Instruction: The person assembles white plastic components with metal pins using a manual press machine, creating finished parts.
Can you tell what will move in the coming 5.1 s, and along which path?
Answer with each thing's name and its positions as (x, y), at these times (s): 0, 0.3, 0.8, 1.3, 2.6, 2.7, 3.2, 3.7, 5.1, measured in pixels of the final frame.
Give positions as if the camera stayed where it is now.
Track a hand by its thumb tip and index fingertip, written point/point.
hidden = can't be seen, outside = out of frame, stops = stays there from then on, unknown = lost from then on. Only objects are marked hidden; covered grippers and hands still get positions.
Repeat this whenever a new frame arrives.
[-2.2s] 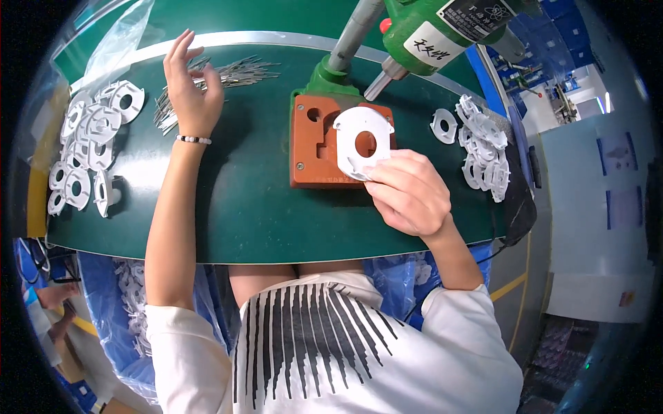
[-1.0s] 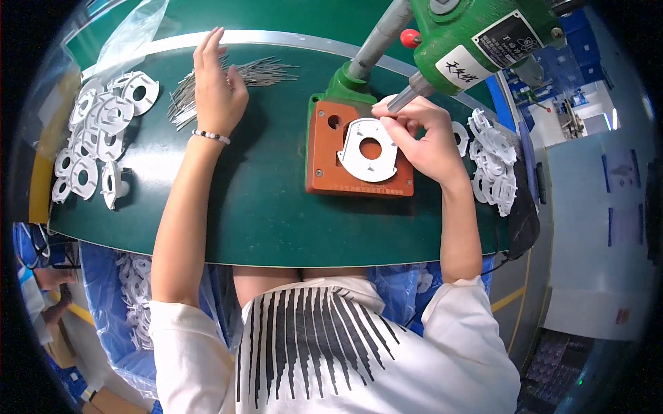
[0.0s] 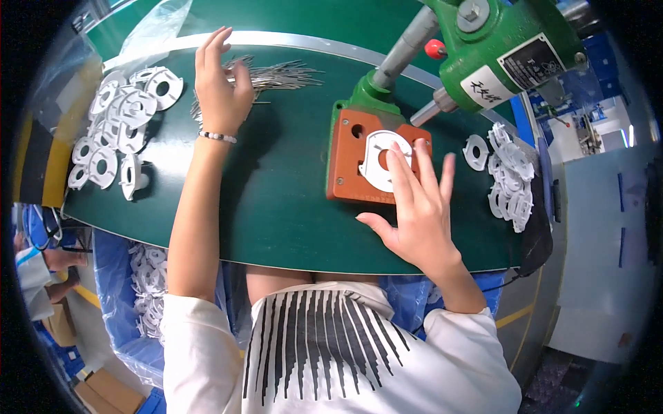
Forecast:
thin metal pin: hidden hidden hidden hidden (385, 129) (384, 130) hidden hidden (402, 133)
left hand: (238, 61)/(233, 29) (252, 94)/(250, 87) (256, 88)/(256, 81) (254, 58)/(256, 55) (383, 113)/(380, 116) (383, 114)/(382, 116) (393, 125)/(381, 124) (393, 133)/(393, 127) (400, 148)/(402, 125)
right hand: (361, 218)/(396, 153) (366, 191)/(393, 141) (407, 181)/(404, 156) (381, 183)/(382, 163) (399, 174)/(407, 158) (397, 174)/(405, 159) (398, 175)/(404, 161) (398, 176)/(403, 163) (458, 28)/(444, 18)

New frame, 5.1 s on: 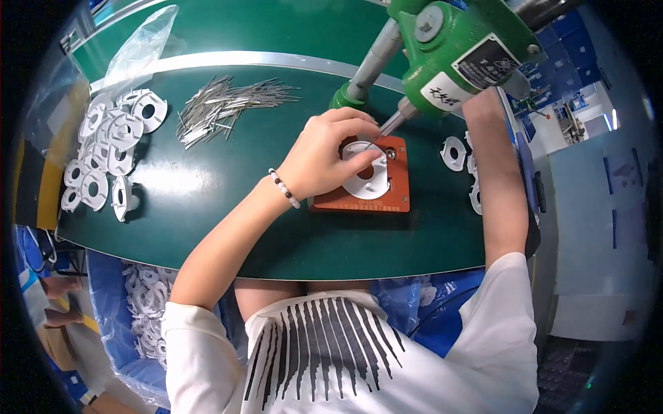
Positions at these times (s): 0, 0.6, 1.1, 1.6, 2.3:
thin metal pin: (374, 141) (374, 142) (360, 138) hidden hidden
left hand: (374, 156)/(374, 133) (366, 147)/(368, 137) (349, 147)/(360, 101) (341, 134)/(365, 105) (350, 128)/(362, 109)
right hand: (424, 34)/(411, 25) outside unknown

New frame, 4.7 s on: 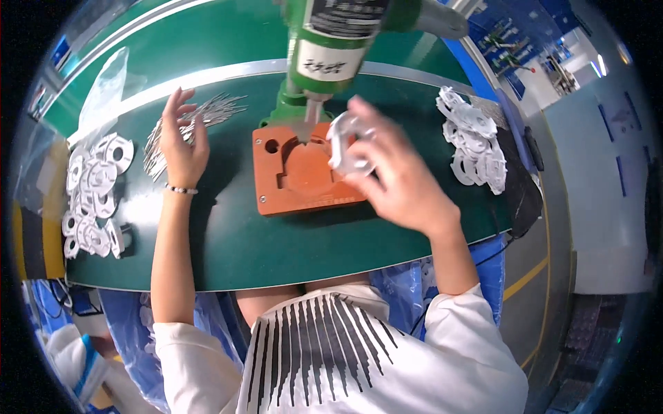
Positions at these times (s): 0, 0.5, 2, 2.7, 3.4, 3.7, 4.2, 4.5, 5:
white plastic ring plate: (352, 145) (288, 169) (286, 162) (307, 166) (306, 164) (306, 164) (306, 164) (306, 164) (287, 172)
press lever with red knob: hidden hidden hidden hidden hidden outside (430, 145) (594, 114) hidden
thin metal pin: hidden hidden (235, 121) (310, 133) (311, 125) (313, 146) hidden hidden hidden
left hand: (196, 116)/(179, 86) (167, 111)/(151, 87) (231, 130)/(237, 127) (304, 133)/(300, 124) (312, 133)/(302, 116) (292, 148)/(275, 105) (278, 137)/(272, 99) (282, 131)/(283, 91) (298, 162)/(296, 130)
right hand: (351, 176)/(359, 151) (300, 234)/(303, 142) (365, 176)/(340, 164) (329, 168)/(335, 175) (413, 40)/(370, 49) outside (382, 212)/(401, 233) unknown

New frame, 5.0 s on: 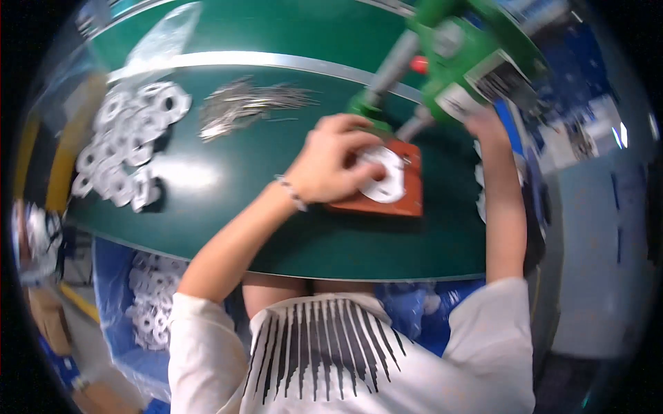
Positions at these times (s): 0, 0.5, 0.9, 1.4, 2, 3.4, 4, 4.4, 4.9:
white plastic ring plate: (379, 173) (381, 158) (166, 131) (169, 137) (174, 146) stops
white plastic ring plate: hidden hidden hidden (495, 214) (471, 186) (387, 172) stops
white plastic ring plate: hidden hidden hidden hidden (448, 185) (446, 165) stops
thin metal pin: hidden hidden hidden hidden hidden (306, 115) (297, 117) (304, 146) (316, 189)
left hand: (372, 167)/(378, 138) (378, 139)/(381, 110) (156, 121)/(157, 107) (252, 108)/(270, 92) (324, 135)/(343, 103) (357, 190)/(372, 157) (289, 119)/(290, 111) (307, 100)/(307, 95) (310, 145)/(315, 129)
right hand: (500, 90)/(485, 83) (470, 141)/(459, 148) (438, 212)/(442, 214) (487, 227)/(493, 219) (483, 193)/(485, 188) (390, 206)/(397, 197) (469, 167)/(446, 174) (425, 166)/(415, 172) (414, 169)/(406, 175)

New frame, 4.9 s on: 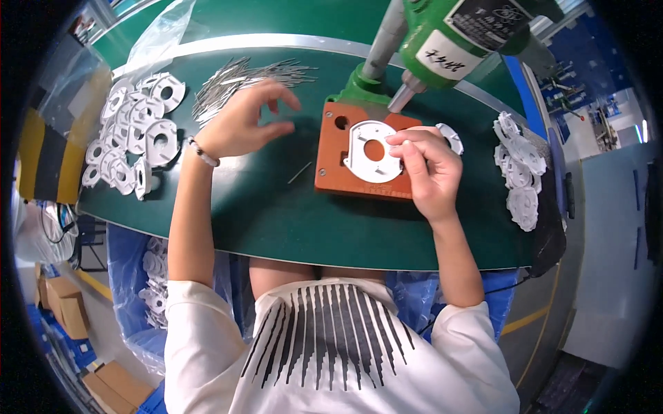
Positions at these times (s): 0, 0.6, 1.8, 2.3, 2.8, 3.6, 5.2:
thin metal pin: (299, 173) (303, 159) (382, 118) (382, 120) (383, 121) (389, 125) hidden
left hand: (290, 127)/(295, 110) (292, 153)/(298, 146) (367, 122)/(373, 113) (368, 122)/(375, 114) (370, 124)/(374, 116) (372, 124)/(374, 115) (340, 117)/(361, 106)
right hand: (402, 145)/(394, 153) (404, 145)/(394, 156) (387, 158)/(390, 163) (387, 157)/(390, 165) unknown

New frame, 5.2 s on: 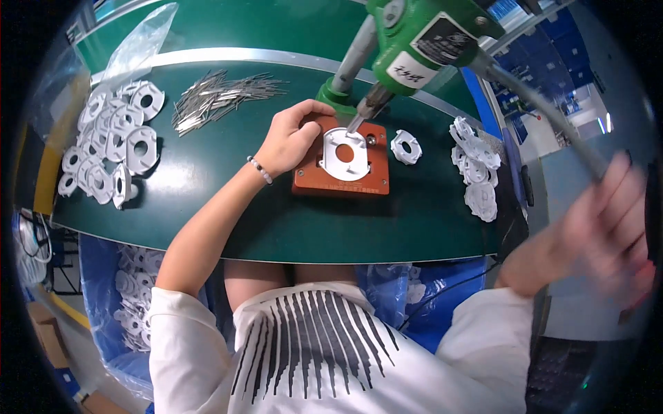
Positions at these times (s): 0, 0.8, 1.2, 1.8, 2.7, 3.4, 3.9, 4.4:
white plastic ring plate: (345, 154) (345, 154) (345, 154) (345, 134) hidden hidden hidden hidden
white plastic ring plate: (405, 147) (405, 147) (405, 147) (405, 147) (405, 146) (367, 151) (359, 156) (345, 154)
press lever with red knob: (554, 119) (525, 54) hidden hidden hidden hidden hidden hidden
left hand: (313, 126)/(332, 115) (324, 131)/(338, 117) (319, 129)/(333, 114) (344, 164)/(340, 105) (218, 62)/(210, 29) (290, 113)/(306, 92) (294, 118)/(309, 99) (293, 118)/(308, 97)
right hand: (590, 282)/(586, 284) (561, 21)/(567, 16) (432, 63)/(427, 58) (435, 120)/(429, 151) (396, 163)/(410, 136) (348, 172)/(373, 154) (354, 178)/(361, 142) (352, 176)/(340, 150)

